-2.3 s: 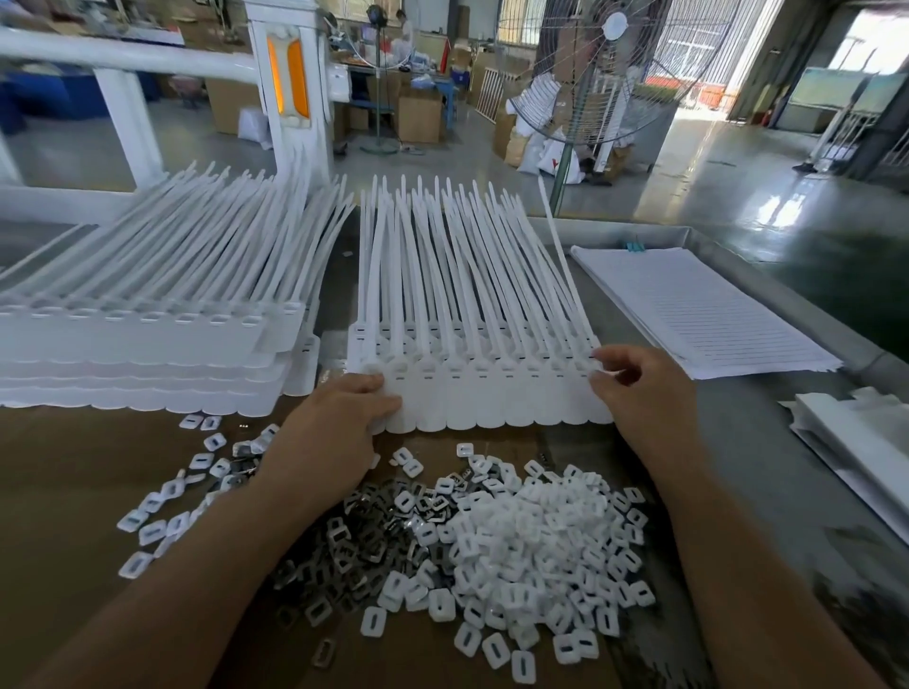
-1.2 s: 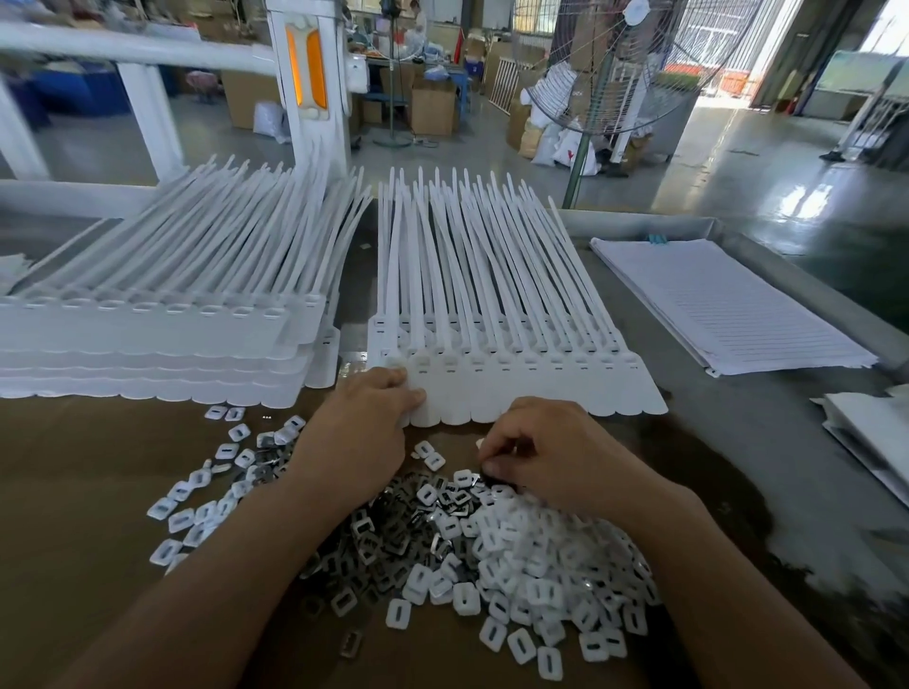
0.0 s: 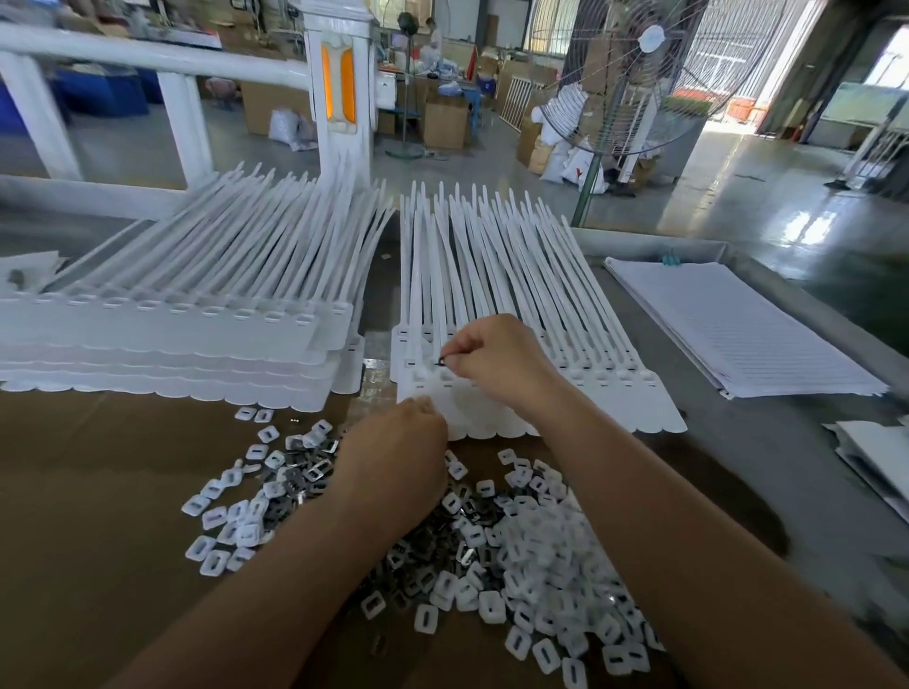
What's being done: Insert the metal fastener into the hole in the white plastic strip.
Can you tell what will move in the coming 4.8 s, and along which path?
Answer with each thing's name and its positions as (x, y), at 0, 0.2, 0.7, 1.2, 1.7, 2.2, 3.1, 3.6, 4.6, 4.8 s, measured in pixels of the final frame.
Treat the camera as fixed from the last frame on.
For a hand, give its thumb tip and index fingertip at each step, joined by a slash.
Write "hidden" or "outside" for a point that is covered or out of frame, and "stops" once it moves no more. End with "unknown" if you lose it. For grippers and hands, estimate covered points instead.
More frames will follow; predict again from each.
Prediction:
small metal fastener: (442, 361) (419, 368) (417, 379) stops
small metal fastener: hidden hidden hidden hidden (472, 505) (475, 491) (447, 360) (448, 376) stops
right hand: (445, 359)/(434, 359) (433, 367)/(422, 371) (426, 371)/(410, 376) (430, 374)/(423, 367) (466, 510)/(455, 500) (465, 496)/(474, 487) (448, 356)/(441, 350) (453, 371)/(439, 369) (462, 502)/(450, 495) (453, 504)/(438, 490)

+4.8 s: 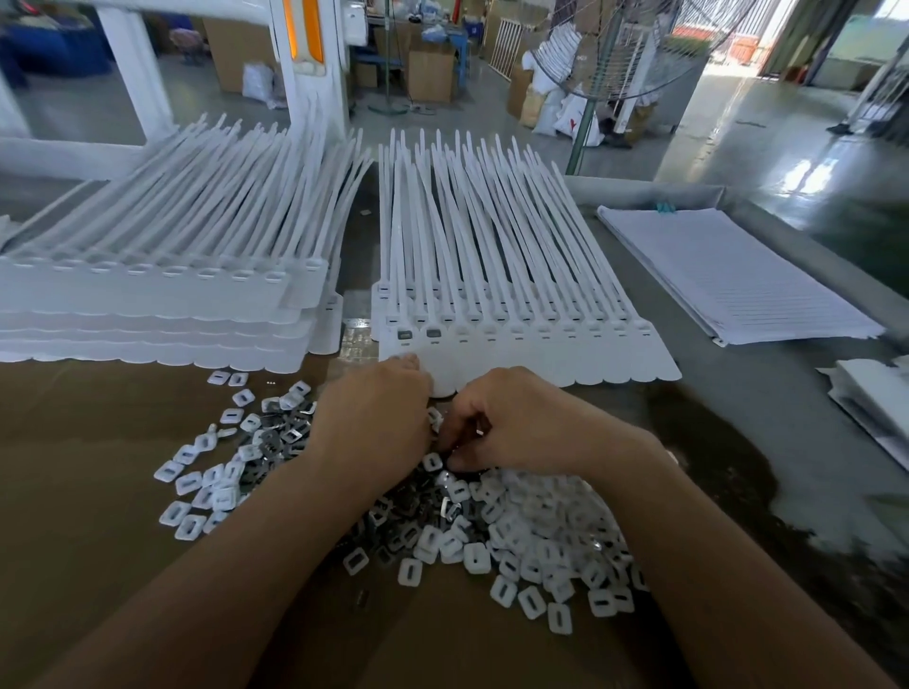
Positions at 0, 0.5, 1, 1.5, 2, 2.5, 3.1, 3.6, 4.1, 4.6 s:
small metal fastener: (445, 457) (471, 366) (465, 322) (463, 330) stops
small metal fastener: hidden hidden hidden hidden hidden hidden (444, 450) (477, 360) (516, 309) (493, 329)
left hand: (412, 400)/(421, 397) (410, 396)/(427, 382) (414, 391)/(427, 384) (414, 388)/(427, 382) (412, 386)/(429, 378) (419, 402)/(430, 381) (415, 400)/(430, 397) (406, 397)/(428, 381) stops
right hand: (437, 463)/(422, 450) (471, 355)/(459, 369) (469, 315)/(459, 316) (463, 324)/(458, 321) (471, 311)/(460, 317) (450, 448)/(435, 444) (434, 452)/(429, 437) (467, 356)/(470, 364) (510, 311)/(508, 303) (496, 316)/(483, 321)

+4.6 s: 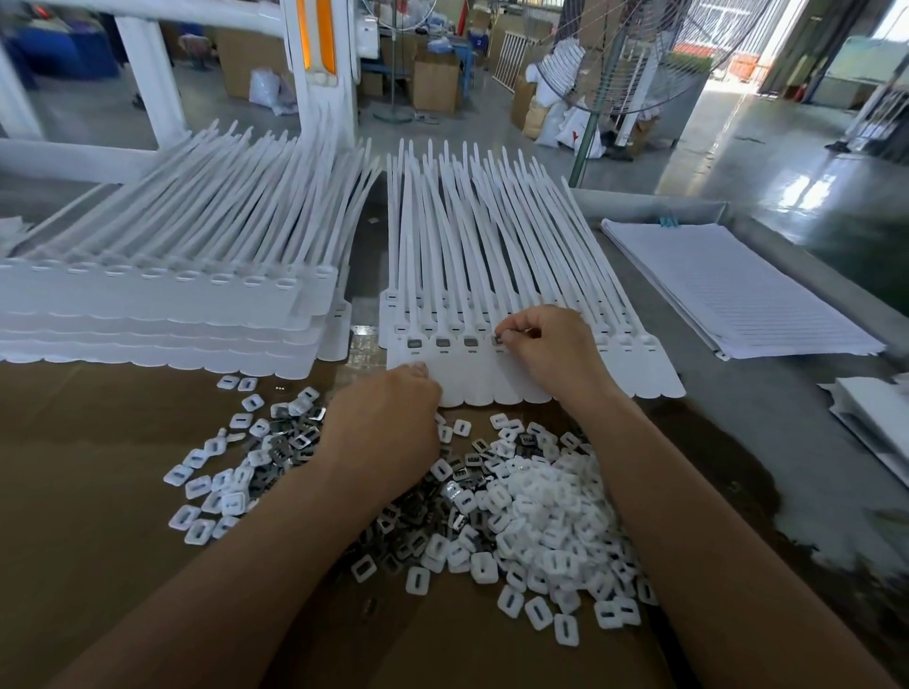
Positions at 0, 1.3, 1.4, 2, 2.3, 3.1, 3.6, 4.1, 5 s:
small metal fastener: hidden hidden hidden hidden hidden (468, 456) (511, 364) (550, 330) (526, 342)
right hand: (502, 325)/(489, 330) (500, 333)/(491, 329) (507, 332)/(490, 328) (532, 346)/(491, 330) (495, 343)/(493, 350) (459, 454)/(461, 449) (502, 367)/(508, 360) (542, 331)/(544, 320) (529, 334)/(517, 334)

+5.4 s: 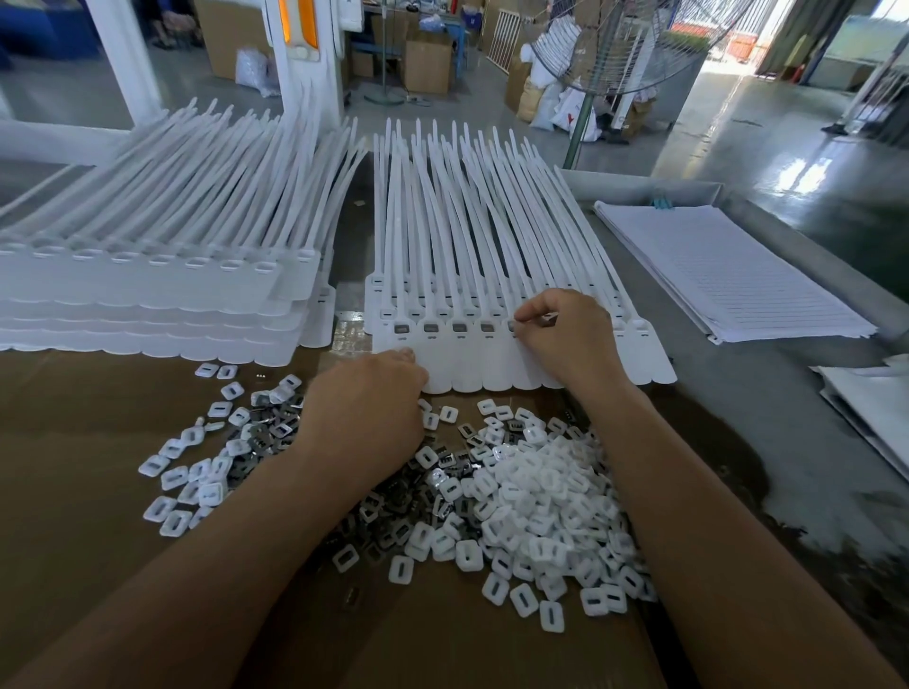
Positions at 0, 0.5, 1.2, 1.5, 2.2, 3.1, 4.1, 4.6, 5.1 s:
small metal fastener: hidden hidden hidden hidden (460, 426) (461, 421) (523, 319) (543, 324) (538, 326)
right hand: (511, 321)/(512, 318) (529, 326)/(508, 316) (546, 340)/(502, 312) (545, 337)/(504, 313) (453, 426)/(444, 418) (459, 411)/(447, 409) (526, 316)/(517, 320) (546, 317)/(539, 322) (545, 320)/(536, 317)

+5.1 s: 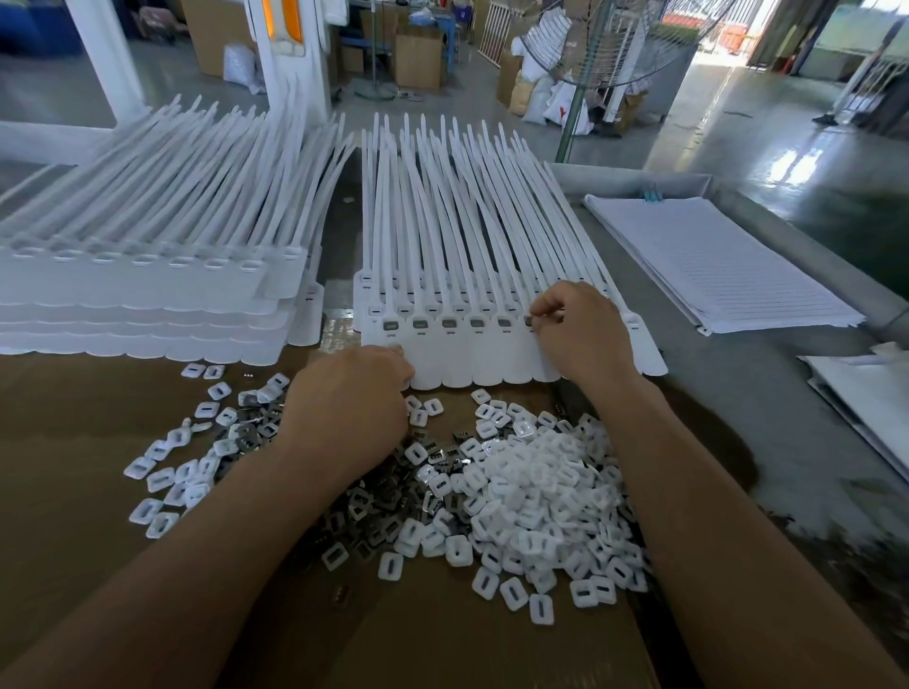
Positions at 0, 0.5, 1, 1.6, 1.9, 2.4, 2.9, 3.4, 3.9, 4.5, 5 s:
small metal fastener: hidden hidden hidden hidden (455, 432) (457, 441) (472, 371) (563, 302) (554, 323) stops
right hand: (536, 315)/(527, 313) (544, 310)/(526, 312) (551, 311)/(527, 303) (474, 352)/(462, 345) (446, 422)/(441, 419) (448, 439)/(443, 434) (466, 356)/(467, 371) (567, 295)/(560, 294) (562, 310)/(551, 317) (566, 314)/(549, 320) (555, 310)/(550, 306)

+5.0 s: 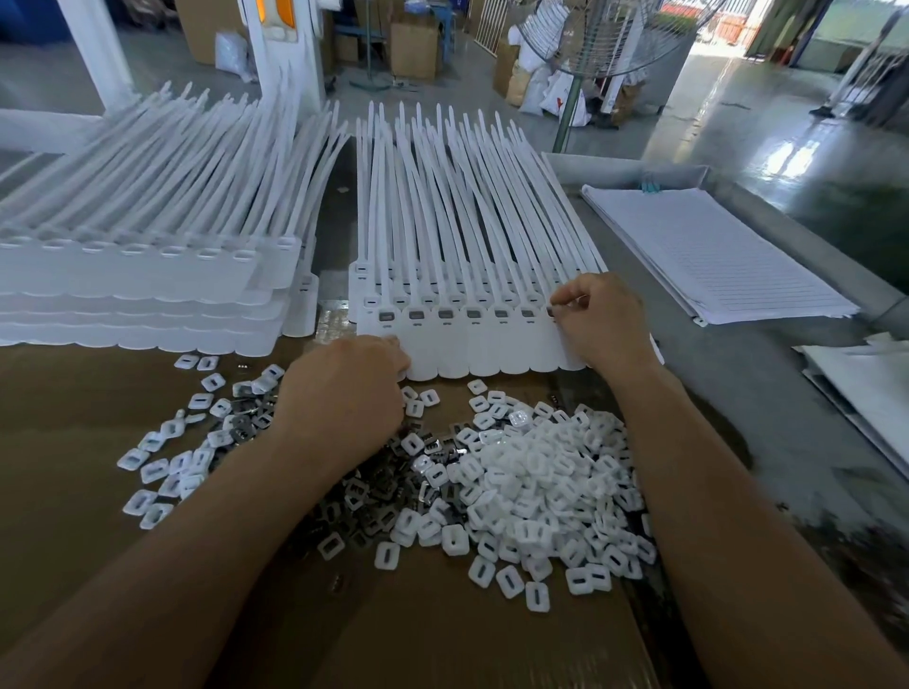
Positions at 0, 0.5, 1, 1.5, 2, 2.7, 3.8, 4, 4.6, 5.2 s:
small metal fastener: hidden hidden hidden (453, 432) (451, 389) (450, 384) (579, 308) (578, 309) (578, 310) hidden
right hand: (554, 301)/(548, 297) (560, 291)/(549, 287) (441, 417)/(439, 409) (444, 433)/(451, 427) (448, 388)/(442, 390) (446, 389)/(442, 388) (582, 297)/(576, 296) (577, 301)/(573, 300) (578, 301)/(577, 296) (546, 279)/(546, 277)

